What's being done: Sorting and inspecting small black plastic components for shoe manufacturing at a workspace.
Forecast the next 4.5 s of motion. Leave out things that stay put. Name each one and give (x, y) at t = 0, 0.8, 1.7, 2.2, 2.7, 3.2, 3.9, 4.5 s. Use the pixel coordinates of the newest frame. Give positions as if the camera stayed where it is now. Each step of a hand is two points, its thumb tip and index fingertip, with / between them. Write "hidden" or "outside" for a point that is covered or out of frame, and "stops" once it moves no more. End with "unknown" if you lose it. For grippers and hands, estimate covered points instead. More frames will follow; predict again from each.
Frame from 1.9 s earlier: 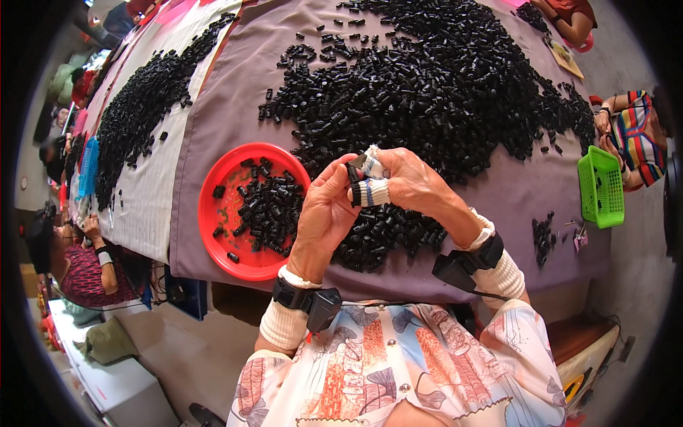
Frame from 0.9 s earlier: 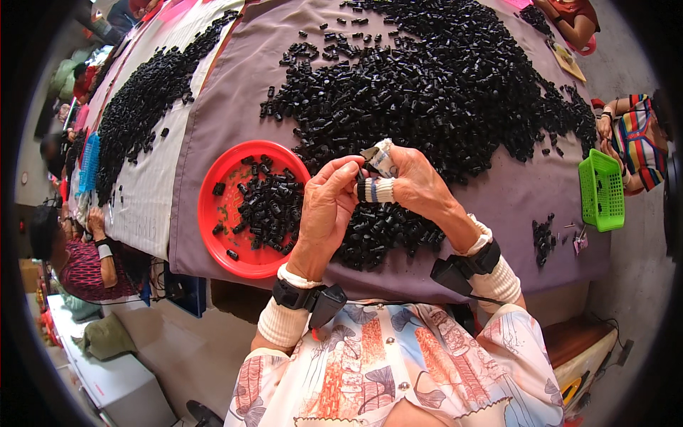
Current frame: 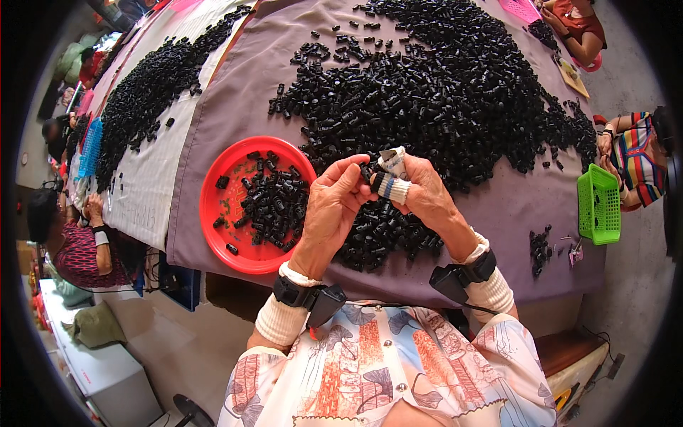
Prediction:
small trimming knife with cloth-wrapped handle: (392, 161) (379, 175) (382, 174) (381, 179) (381, 173) (381, 179) (378, 177) (377, 169)
small black plastic component: (368, 171) (366, 185) (369, 184) (369, 188) (369, 182) (369, 188) (367, 186) (349, 185)
left hand: (350, 164)/(363, 158) (354, 168)/(367, 162) (359, 167)/(371, 163) (360, 170)/(373, 165) (356, 167)/(370, 163) (360, 170)/(371, 166) (358, 169)/(369, 164) (340, 175)/(347, 166)
right hand: (375, 180)/(379, 180) (366, 204)/(382, 194) (368, 204)/(380, 193) (366, 204)/(378, 194) (366, 202)/(377, 192) (366, 204)/(378, 193) (364, 204)/(376, 191) (359, 200)/(374, 191)

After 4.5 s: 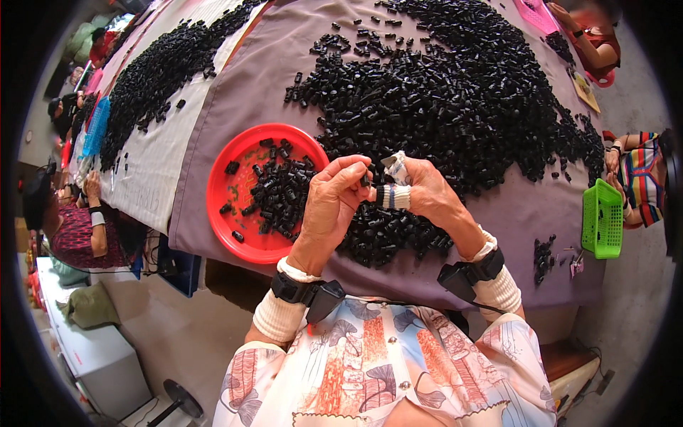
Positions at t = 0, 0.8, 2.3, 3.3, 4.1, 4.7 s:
small trimming knife with cloth-wrapped handle: (395, 165) (388, 174) (392, 172) (392, 164) (365, 175) (379, 170)
small black plastic component: (366, 179) (376, 185) (378, 180) (371, 174) (354, 186) (333, 181)
left hand: (357, 168)/(365, 160) (368, 168)/(379, 164) (366, 165)/(379, 161) (363, 170)/(368, 158) (340, 170)/(352, 165) (321, 168)/(328, 163)
right hand: (375, 194)/(389, 187) (381, 200)/(388, 188) (375, 201)/(388, 194) (375, 193)/(386, 189) (352, 204)/(369, 188) (370, 193)/(373, 185)

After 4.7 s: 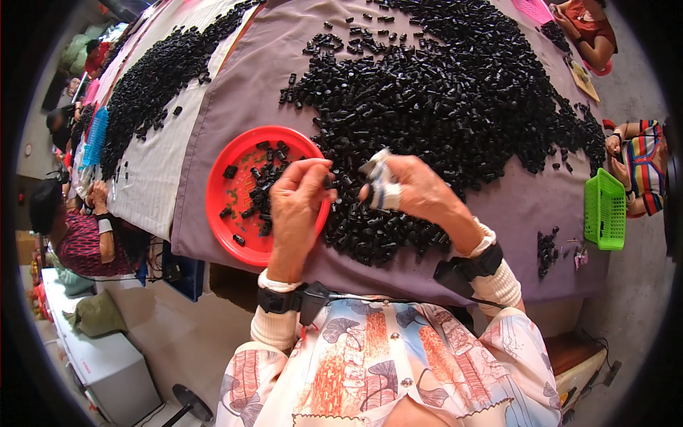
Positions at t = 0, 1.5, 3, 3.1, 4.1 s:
small trimming knife with cloth-wrapped handle: (375, 169) (413, 142) (376, 173) (376, 173) (400, 146)
small black plastic component: hidden (387, 173) (350, 186) (351, 185) (370, 160)
left hand: (316, 169)/(323, 164) (385, 181)/(381, 163) (332, 179)/(349, 162) (332, 178)/(350, 161) (350, 152)/(365, 145)
right hand: (366, 193)/(370, 183) (403, 160)/(403, 159) (355, 208)/(374, 189) (356, 207)/(374, 188) (382, 169)/(380, 158)

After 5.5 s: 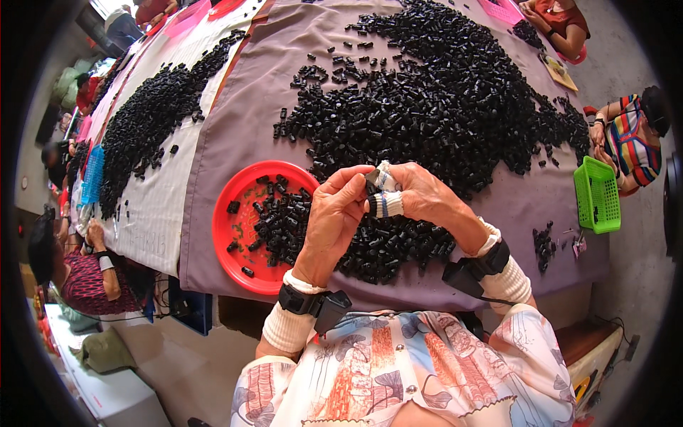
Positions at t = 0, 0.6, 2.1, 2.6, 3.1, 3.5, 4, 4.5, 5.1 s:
small trimming knife with cloth-wrapped handle: (380, 178) (376, 183) (379, 173) (377, 175) (372, 182) (373, 169) (418, 152) (422, 157) (370, 153)
small black plastic component: (370, 189) (366, 192) (364, 182) (363, 187) (362, 192) (341, 189) hidden hidden hidden
small black plastic component: hidden hidden hidden hidden hidden hidden hidden (378, 174) (357, 164)
left hand: (357, 175)/(368, 167) (358, 177)/(367, 169) (352, 176)/(363, 166) (350, 176)/(361, 166) (349, 178)/(362, 169) (328, 180)/(337, 171) (374, 209)/(371, 202) (375, 177)/(380, 169) (337, 156)/(353, 145)
right hand: (372, 206)/(384, 196) (365, 206)/(376, 197) (362, 204)/(378, 201) (368, 206)/(374, 200) (367, 209)/(376, 199) (369, 193)/(369, 190) (413, 164)/(412, 170) (417, 174)/(408, 174) (361, 187)/(380, 173)

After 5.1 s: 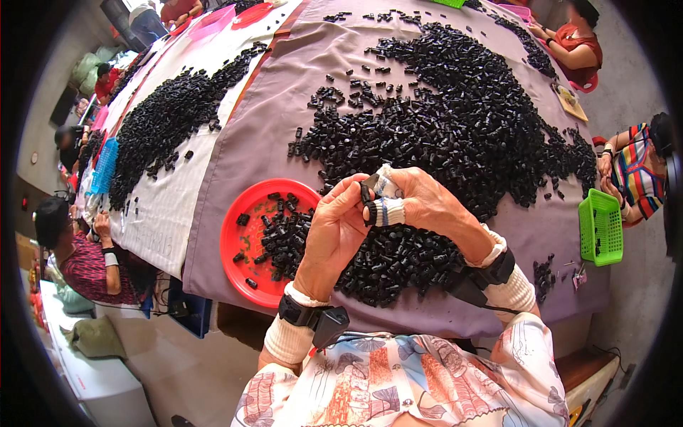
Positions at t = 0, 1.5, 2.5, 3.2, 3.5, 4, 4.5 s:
small trimming knife with cloth-wrapped handle: (379, 183) (381, 192) (380, 193) (377, 195) (375, 200) (392, 174) (404, 188)
small black plastic component: (365, 192) (370, 201) (365, 203) (365, 205) (365, 209) hidden hidden
left hand: (347, 183)/(363, 173) (354, 189)/(370, 183) (352, 196)/(366, 188) (352, 190)/(365, 187) (353, 192)/(364, 189) (281, 214)/(281, 208) (360, 211)/(360, 199)
right hand: (367, 215)/(387, 202) (373, 224)/(385, 214) (370, 220)/(379, 216) (371, 223)/(381, 213) (369, 225)/(380, 216) (388, 187)/(385, 193) (406, 201)/(396, 204)

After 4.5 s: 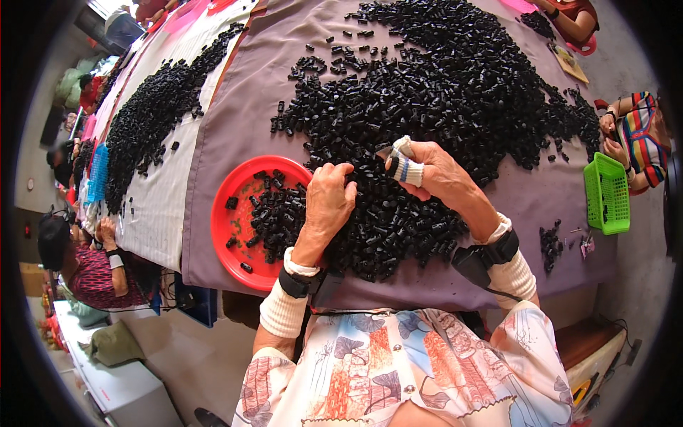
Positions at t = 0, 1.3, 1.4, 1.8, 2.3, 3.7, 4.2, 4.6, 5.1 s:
small trimming knife with cloth-wrapped handle: (393, 153) (368, 164) (367, 165) (367, 167) (369, 169) (370, 167) (370, 159) (369, 160) (365, 167)
left hand: (350, 181)/(349, 168) (334, 170)/(351, 153) (336, 170)/(352, 152) (341, 171)/(357, 154) (345, 170)/(359, 156) (346, 169)/(360, 156) (341, 170)/(350, 155) (345, 166)/(353, 157) (339, 164)/(357, 157)
right hand: (396, 167)/(385, 171) (356, 193)/(377, 187) (356, 194)/(376, 184) (364, 196)/(378, 186) (365, 196)/(379, 185) (368, 197)/(375, 184) (363, 191)/(369, 178) (362, 193)/(370, 180) (362, 197)/(373, 180)

